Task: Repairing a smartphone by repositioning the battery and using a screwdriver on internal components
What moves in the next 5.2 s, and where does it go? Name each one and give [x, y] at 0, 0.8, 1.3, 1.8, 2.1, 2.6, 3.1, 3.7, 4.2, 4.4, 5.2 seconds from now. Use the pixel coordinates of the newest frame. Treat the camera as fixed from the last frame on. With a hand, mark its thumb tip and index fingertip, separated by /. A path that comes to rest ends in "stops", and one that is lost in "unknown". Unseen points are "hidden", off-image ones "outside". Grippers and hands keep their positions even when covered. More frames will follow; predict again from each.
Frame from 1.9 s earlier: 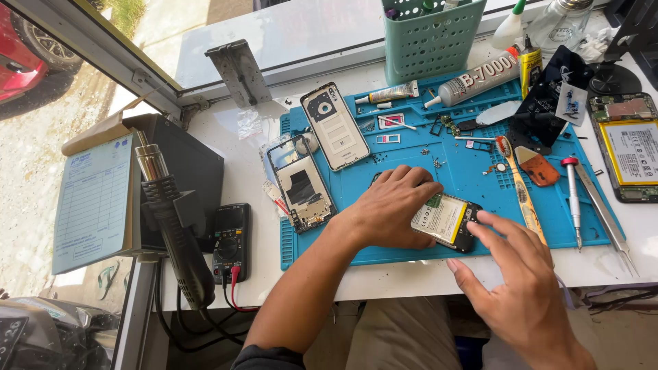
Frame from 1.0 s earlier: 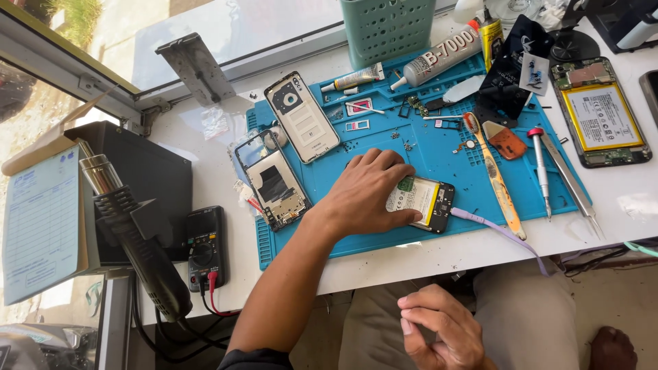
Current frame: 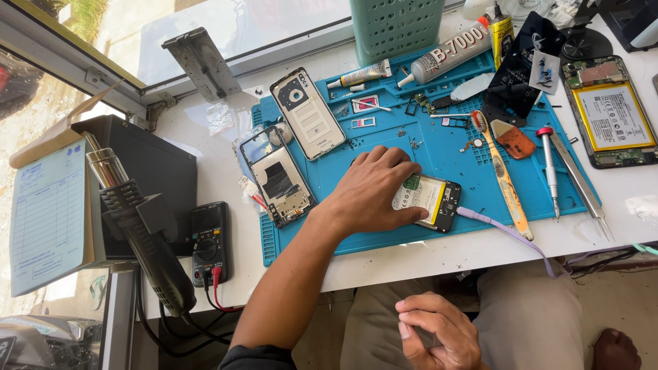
silver precision screwdriver with pink cap: [550, 170] [550, 170] [550, 170] [550, 170] [550, 170] [550, 170] [550, 170] [550, 170] [550, 170] [550, 170] [520, 177]
left hand: [426, 218]/[423, 170] [431, 215]/[423, 171] [430, 215]/[423, 170] [429, 215]/[424, 170] [429, 214]/[423, 171] [431, 213]/[423, 171] [431, 212]/[423, 172] [429, 210]/[419, 171] [434, 198]/[425, 170] [432, 197]/[424, 173] [424, 193]/[418, 178]
right hand: [404, 321]/[404, 318] [406, 323]/[404, 319] [404, 323]/[403, 319] [405, 323]/[404, 319] [404, 323]/[403, 319] [404, 323]/[402, 319] [405, 323]/[404, 319] [405, 324]/[404, 320] [602, 253]/[595, 245] [590, 206]/[586, 194] unknown

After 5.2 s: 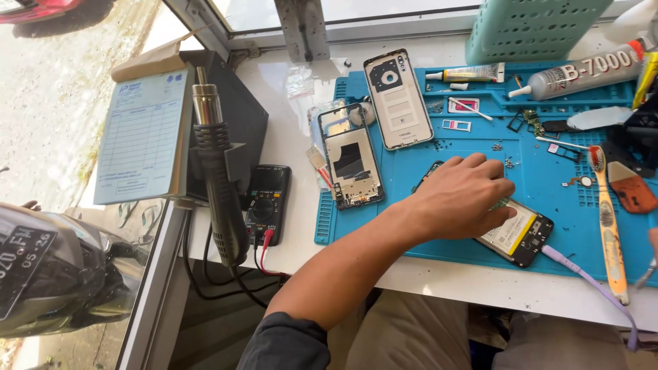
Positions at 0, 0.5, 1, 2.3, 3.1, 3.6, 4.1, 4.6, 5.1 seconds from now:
silver precision screwdriver with pink cap: [630, 226] [607, 225] [610, 233] [617, 245] [613, 239] [634, 245] [633, 235] [640, 223] [630, 236]
left hand: [511, 214]/[505, 195] [518, 216]/[510, 199] [518, 216]/[511, 198] [519, 219]/[517, 199] [520, 221]/[512, 201] [520, 220]/[512, 201] [520, 220]/[513, 201] [520, 222]/[516, 204] [520, 221]/[517, 204]

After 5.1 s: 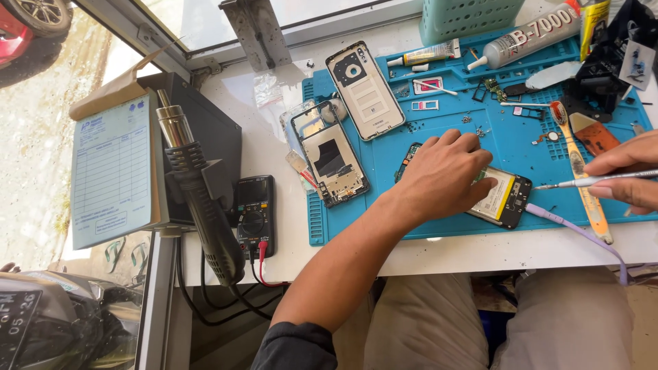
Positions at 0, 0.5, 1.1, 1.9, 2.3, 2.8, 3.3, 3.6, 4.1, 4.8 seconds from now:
silver precision screwdriver with pink cap: [596, 180] [593, 174] [598, 178] [621, 174] [595, 171] [592, 170] [573, 170] [566, 169] hidden hidden
right hand: [597, 194]/[585, 168] [584, 187]/[577, 163] [591, 188]/[585, 166] [605, 177]/[600, 163] [581, 176]/[581, 172] [572, 178]/[574, 177] [556, 159]/[589, 183] [555, 160]/[575, 172] [543, 156]/[569, 164] [558, 155]/[538, 153]

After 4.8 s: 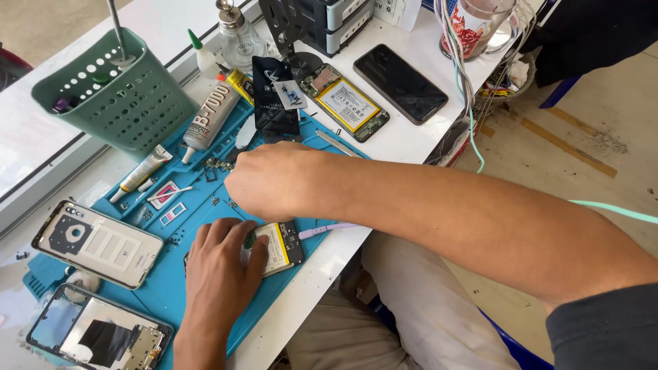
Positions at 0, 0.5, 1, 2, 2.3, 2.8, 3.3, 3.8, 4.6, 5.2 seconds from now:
opened black smartphone with white battery and green sticker: [249, 255] [246, 256] [244, 254] [240, 258] [236, 257] stops
silver precision screwdriver with pink cap: hidden hidden hidden hidden hidden [285, 199] [288, 198] [290, 189] [306, 188] [305, 187]
left hand: [264, 239]/[256, 223] [265, 239]/[257, 222] [265, 238]/[259, 221] [286, 227]/[282, 224] [275, 226]/[278, 226] [266, 227]/[275, 217] [269, 229]/[276, 216] [260, 220]/[264, 222] [221, 204]/[225, 197] [223, 208]/[227, 197]
right hand: [265, 201]/[258, 204] [276, 203]/[264, 210] [280, 185]/[270, 199] [274, 212]/[275, 209] [273, 204]/[287, 204] [280, 206]/[294, 206] [278, 210]/[284, 209] [279, 204]/[280, 196] [295, 201]/[293, 193] [291, 202]/[292, 196]

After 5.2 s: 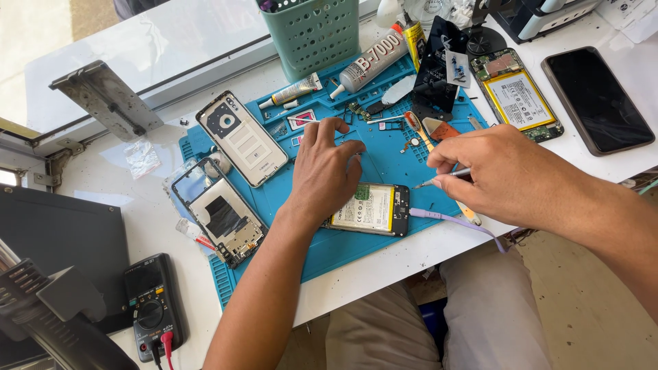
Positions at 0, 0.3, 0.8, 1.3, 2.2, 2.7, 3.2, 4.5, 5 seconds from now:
silver precision screwdriver with pink cap: [458, 173] [457, 172] [457, 172] [454, 173] [455, 175] [466, 172] [461, 174] [445, 167] [433, 162]
left hand: [358, 157]/[363, 149] [365, 164]/[363, 153] [371, 171]/[372, 138] [377, 173]/[369, 146] [364, 139]/[361, 140] [403, 167]/[415, 152] [455, 311]/[446, 313] [386, 235]/[390, 178] [386, 235]/[390, 181]
right hand: [437, 181]/[437, 175] [437, 180]/[436, 172] [436, 180]/[437, 175] [434, 179]/[433, 174] [431, 182]/[436, 183] [445, 177]/[447, 177] [441, 182]/[447, 184] [424, 174]/[421, 165] [417, 167]/[416, 167]

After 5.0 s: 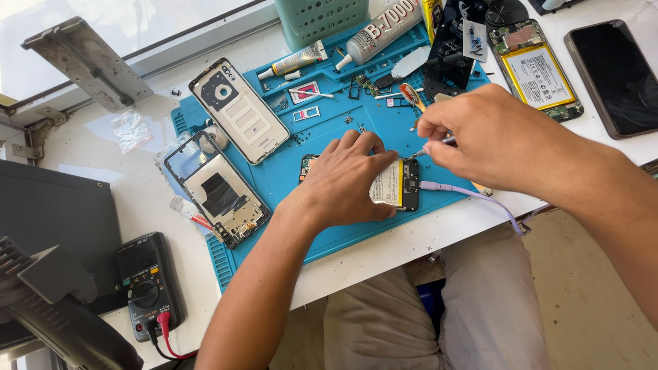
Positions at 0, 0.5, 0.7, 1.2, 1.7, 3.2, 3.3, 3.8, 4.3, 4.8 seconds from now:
opened black smartphone with white battery and green sticker: [362, 182] [361, 184] [362, 183] [362, 166] [369, 175] [368, 181] stops
silver precision screwdriver with pink cap: [450, 140] [444, 139] [457, 137] [541, 115] [527, 122] [452, 137] [434, 144] hidden hidden hidden
left hand: [394, 216]/[400, 159] [393, 220]/[396, 157] [393, 220]/[394, 160] [384, 200]/[384, 136] [393, 211]/[397, 148] [405, 217]/[404, 160] [414, 209]/[405, 159] [415, 189]/[409, 159] [417, 184]/[405, 164] [397, 167]/[402, 163]
right hand: [433, 145]/[431, 145] [425, 144]/[424, 144] [439, 142]/[438, 138] [508, 108]/[519, 95] [498, 111]/[508, 101] [441, 136]/[435, 143] [438, 131]/[435, 145] [414, 141]/[432, 140] [417, 141]/[427, 136] [414, 146]/[406, 145]

